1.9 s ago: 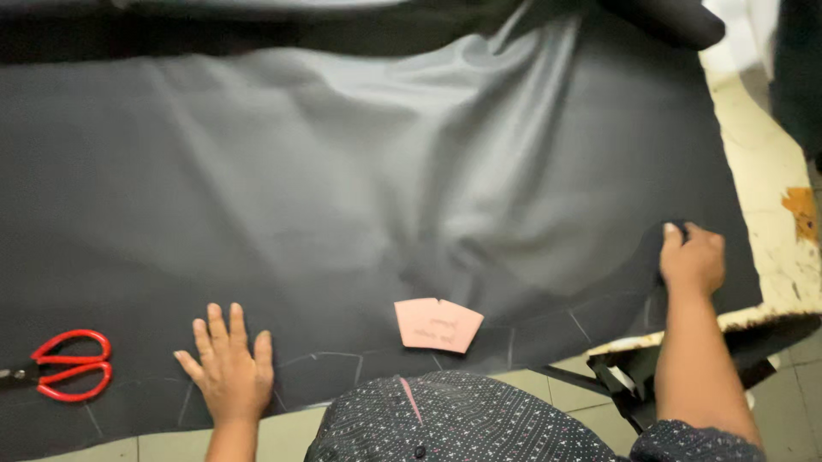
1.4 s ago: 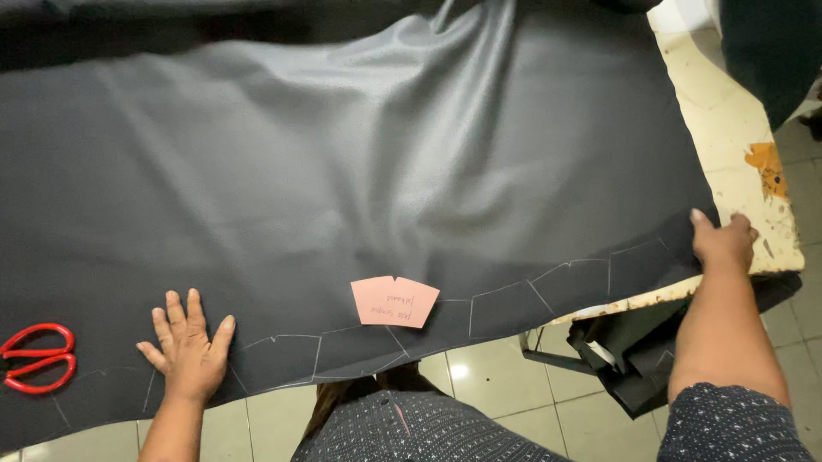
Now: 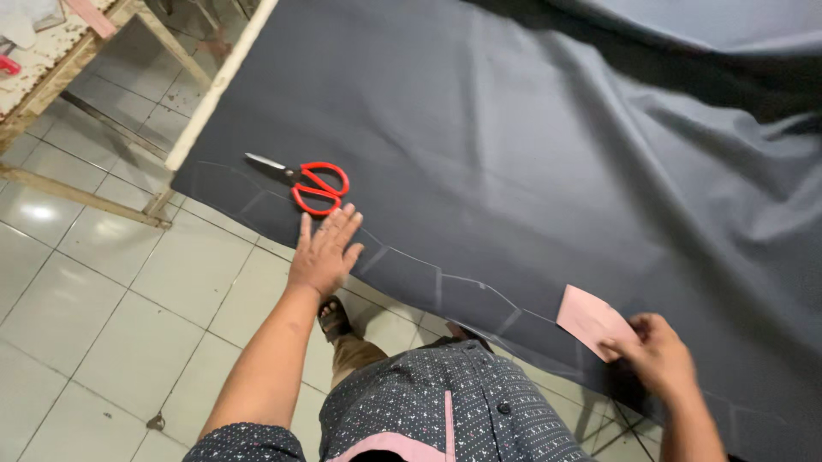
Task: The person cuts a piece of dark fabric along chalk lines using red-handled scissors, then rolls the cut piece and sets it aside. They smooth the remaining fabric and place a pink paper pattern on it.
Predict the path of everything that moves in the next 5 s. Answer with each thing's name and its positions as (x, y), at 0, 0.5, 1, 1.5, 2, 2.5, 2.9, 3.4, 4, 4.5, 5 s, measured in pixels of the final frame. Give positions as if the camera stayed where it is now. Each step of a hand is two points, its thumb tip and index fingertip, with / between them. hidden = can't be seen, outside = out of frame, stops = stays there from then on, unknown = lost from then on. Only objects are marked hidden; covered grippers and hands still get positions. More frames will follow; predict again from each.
pink paper pattern: (597, 322) (390, 196) (300, 130) (300, 130) (294, 141) (252, 154) (261, 157) (240, 145) (285, 166) (251, 150) (253, 155)
red-handled scissors: (302, 181) (302, 181) (300, 182) (423, 157) (427, 163) stops
left hand: (361, 247)/(359, 215) (263, 209)/(255, 179) (244, 180)/(246, 167) (261, 159)/(270, 131) (246, 161)/(261, 141) (248, 160)/(254, 140) (249, 169)/(248, 140) (245, 164)/(251, 146) (243, 164)/(246, 140) (247, 167)/(252, 136) (248, 169)/(261, 147)
right hand: (608, 341)/(632, 328) (419, 213)/(425, 216) (321, 206)/(332, 185) (417, 181)/(440, 167) (318, 165)/(348, 158) (301, 167)/(315, 154) (299, 192)/(323, 171) (267, 156)/(291, 140) (313, 189)/(347, 168) (296, 158)/(308, 156) (292, 193)/(322, 166)

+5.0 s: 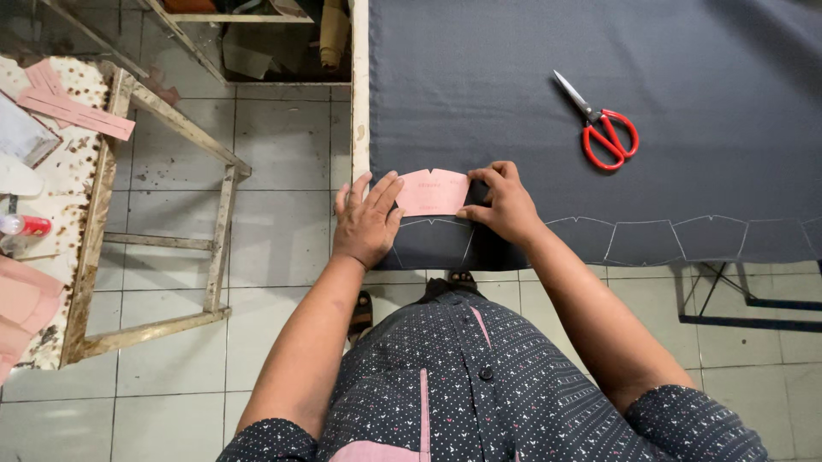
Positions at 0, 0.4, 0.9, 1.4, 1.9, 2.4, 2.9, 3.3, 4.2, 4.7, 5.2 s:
left hand: (400, 211)/(400, 182) (399, 211)/(381, 177) (399, 211)/(385, 178) (404, 215)/(389, 181) (405, 215)/(389, 181) (425, 231)/(432, 206) (434, 243)/(430, 208) (434, 242)/(432, 206) (447, 249)/(452, 222) (446, 245)/(453, 222) (440, 246)/(451, 221)
right hand: (460, 215)/(473, 173) (459, 216)/(472, 176) (459, 216)/(476, 176) (461, 218)/(476, 179) (461, 219)/(477, 179) (461, 220)/(474, 181) (462, 221)/(474, 182) (461, 220)/(472, 181) (413, 190)/(417, 187) (393, 192)/(404, 192) (388, 173)/(391, 170)

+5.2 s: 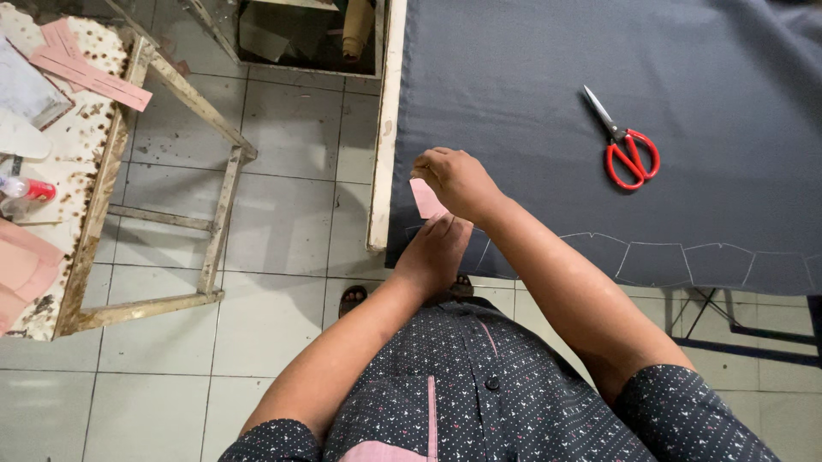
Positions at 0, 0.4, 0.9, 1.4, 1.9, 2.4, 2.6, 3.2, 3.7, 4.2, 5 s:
pink paper pattern: (444, 199) (448, 197) (456, 194) (464, 193) (463, 195) (463, 193) (463, 192) (460, 193) (498, 170) (529, 208) (525, 205)
left hand: (455, 247)/(469, 224) (454, 251)/(471, 222) (460, 253)/(478, 219) (478, 203)/(479, 204) (478, 188)/(474, 200) (474, 172)/(484, 193) (473, 168)/(484, 193) (466, 212)/(471, 200) (469, 191)/(458, 184) (492, 228)/(488, 209) (486, 219)/(484, 213)
right hand: (414, 170)/(416, 168) (461, 169)/(464, 167) (480, 166)/(483, 164) (519, 180)/(521, 175) (509, 216)/(510, 211) (491, 223)/(493, 216) (463, 221)/(465, 212) (488, 209)/(504, 181) (536, 201)/(540, 196) (568, 232)/(570, 214) (559, 223)/(563, 203)

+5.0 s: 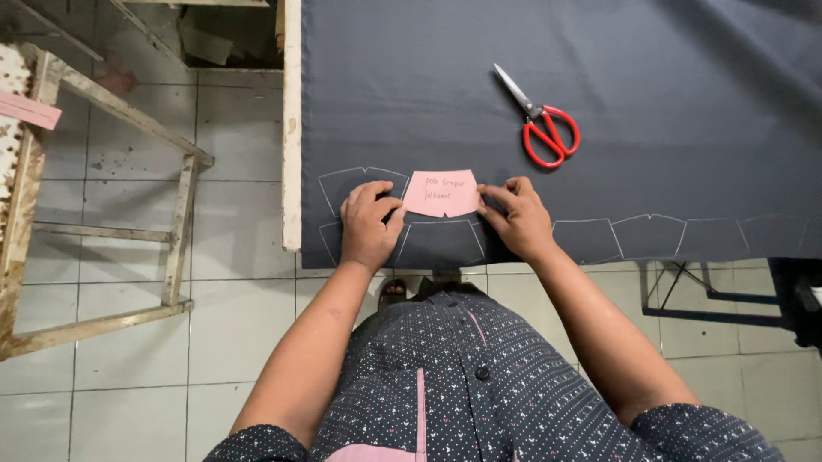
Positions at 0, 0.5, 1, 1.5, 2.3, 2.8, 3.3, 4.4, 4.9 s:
left hand: (402, 212)/(399, 206) (400, 213)/(397, 208) (400, 215)/(397, 209) (399, 214)/(397, 209) (398, 212)/(395, 206) (451, 236)/(448, 211) (469, 252)/(459, 210) stops
right hand: (481, 209)/(483, 189) (480, 213)/(480, 192) (480, 215)/(479, 194) (480, 215)/(479, 194) (480, 212)/(478, 191) (489, 212)/(481, 191) (426, 174)/(427, 169) (409, 161)/(412, 158) (451, 165)/(453, 162)

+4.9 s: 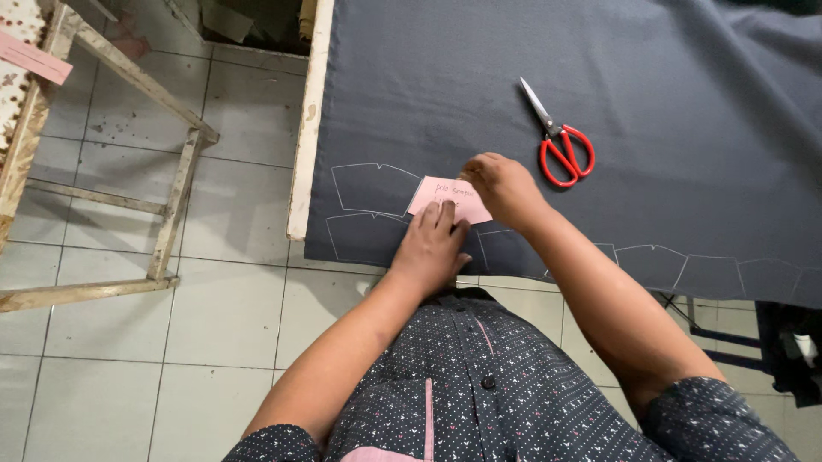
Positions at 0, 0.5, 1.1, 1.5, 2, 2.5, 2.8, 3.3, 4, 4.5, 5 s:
pink paper pattern: (451, 199) (459, 200) (462, 201) (459, 201) (459, 200) (462, 200) (465, 199) (463, 199) (523, 197) (517, 195) (513, 198)
red-handled scissors: (557, 136) (557, 136) (557, 136) (557, 136) (557, 136) (557, 136) (557, 136) (563, 135) (573, 95) stops
left hand: (466, 258)/(464, 219) (467, 223)/(468, 207) (478, 197)/(469, 202) (476, 191)/(459, 195) (476, 179)/(455, 208) (471, 168)/(458, 203) (465, 167)/(460, 202) (452, 219)/(457, 171) (518, 221)/(515, 212) (476, 202)/(475, 178) (470, 199)/(475, 182)
right hand: (462, 174)/(464, 171) (495, 181)/(495, 177) (510, 223)/(511, 217) (479, 228)/(481, 223) (469, 226)/(472, 222) (461, 227)/(462, 219) (443, 223)/(437, 216) (553, 187)/(560, 161) (543, 187)/(545, 178) (536, 194)/(551, 177) (531, 200)/(546, 181)

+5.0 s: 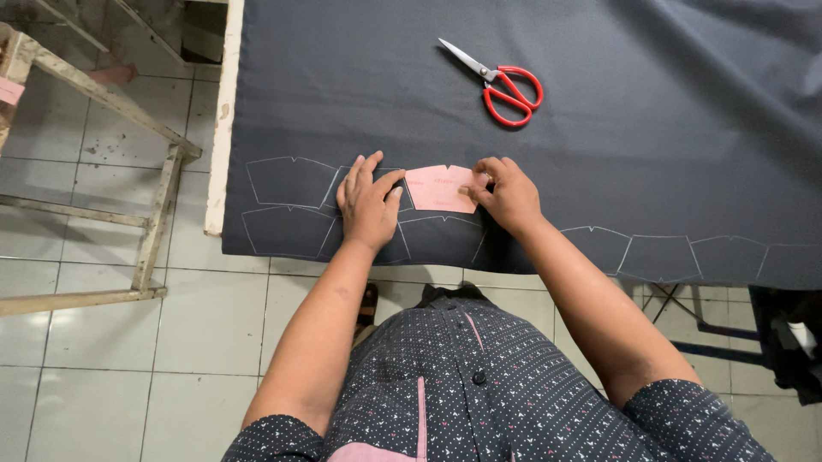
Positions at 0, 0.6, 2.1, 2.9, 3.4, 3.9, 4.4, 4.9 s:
left hand: (399, 192)/(403, 175) (397, 191)/(404, 178) (413, 206)/(404, 180) (452, 241)/(451, 219) (451, 237)/(449, 224) (450, 235)/(453, 210) stops
right hand: (460, 190)/(476, 170) (463, 192)/(478, 173) (461, 194)/(478, 178) (414, 189)/(420, 190) (400, 175)/(402, 172) (410, 164)/(416, 163) (454, 167)/(456, 164) (464, 164)/(466, 159)

